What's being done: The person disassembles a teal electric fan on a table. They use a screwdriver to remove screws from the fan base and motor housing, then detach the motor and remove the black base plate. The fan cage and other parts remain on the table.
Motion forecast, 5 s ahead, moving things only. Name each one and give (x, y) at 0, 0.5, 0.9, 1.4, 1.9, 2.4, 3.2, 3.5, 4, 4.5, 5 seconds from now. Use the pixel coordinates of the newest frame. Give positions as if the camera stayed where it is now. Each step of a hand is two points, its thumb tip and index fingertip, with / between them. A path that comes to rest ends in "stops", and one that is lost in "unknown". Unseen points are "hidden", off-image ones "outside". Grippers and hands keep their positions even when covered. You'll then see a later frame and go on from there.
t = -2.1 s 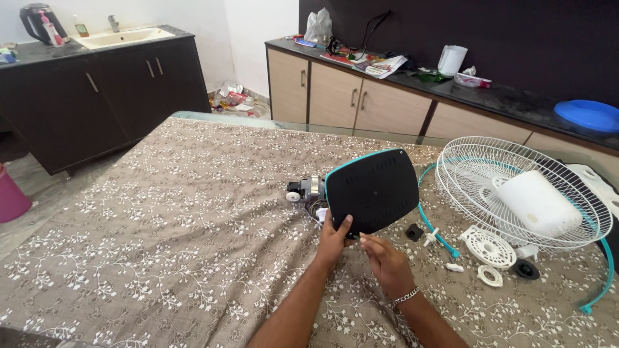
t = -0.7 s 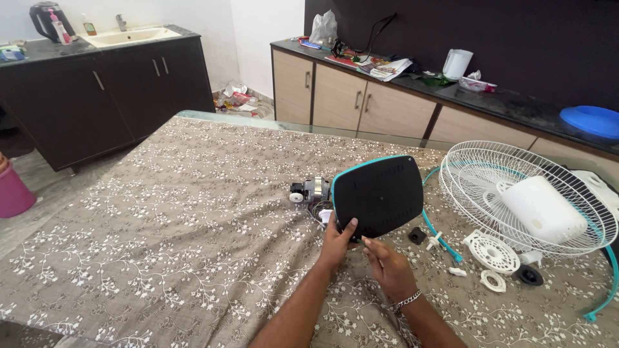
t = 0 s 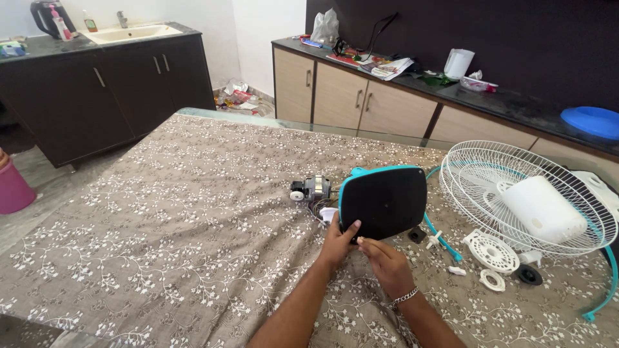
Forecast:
green-handled screwdriver: (360, 243) (363, 244) (364, 243) (372, 253) (364, 262) (359, 263) (360, 265) (360, 263) (356, 252) (356, 248) (354, 245)
left hand: (357, 221)/(348, 210) (349, 214)/(350, 211) stops
right hand: (366, 253)/(361, 240) (365, 254)/(364, 245) (367, 254)/(361, 240) (366, 255)/(372, 248) (364, 254)/(354, 260) (358, 254)/(351, 259) (361, 257)/(354, 262) (360, 255)/(353, 260) (353, 252)/(351, 255) (354, 249)/(358, 258) (355, 248)/(358, 247)

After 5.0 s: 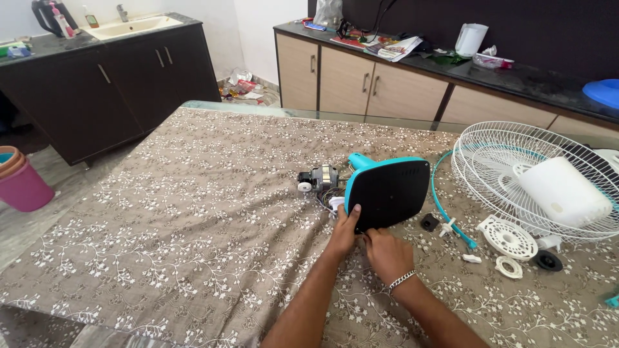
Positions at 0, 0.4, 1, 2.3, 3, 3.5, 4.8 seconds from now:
teal fan base with black base plate: (387, 193) (386, 195) (387, 194) (368, 172) (372, 173) stops
green-handled screwdriver: (366, 235) (366, 236) (368, 235) (385, 214) (386, 221) (383, 223) (362, 225)
left hand: (357, 204)/(354, 206) (357, 205)/(354, 207) (356, 208)/(353, 208) (333, 198)/(343, 192) (352, 202)/(345, 191) stops
right hand: (367, 238)/(370, 236) (369, 237)/(370, 238) (367, 239)/(369, 234) (379, 216)/(374, 213) (374, 220)/(372, 220) (369, 222)/(369, 218) (367, 235)/(364, 227)

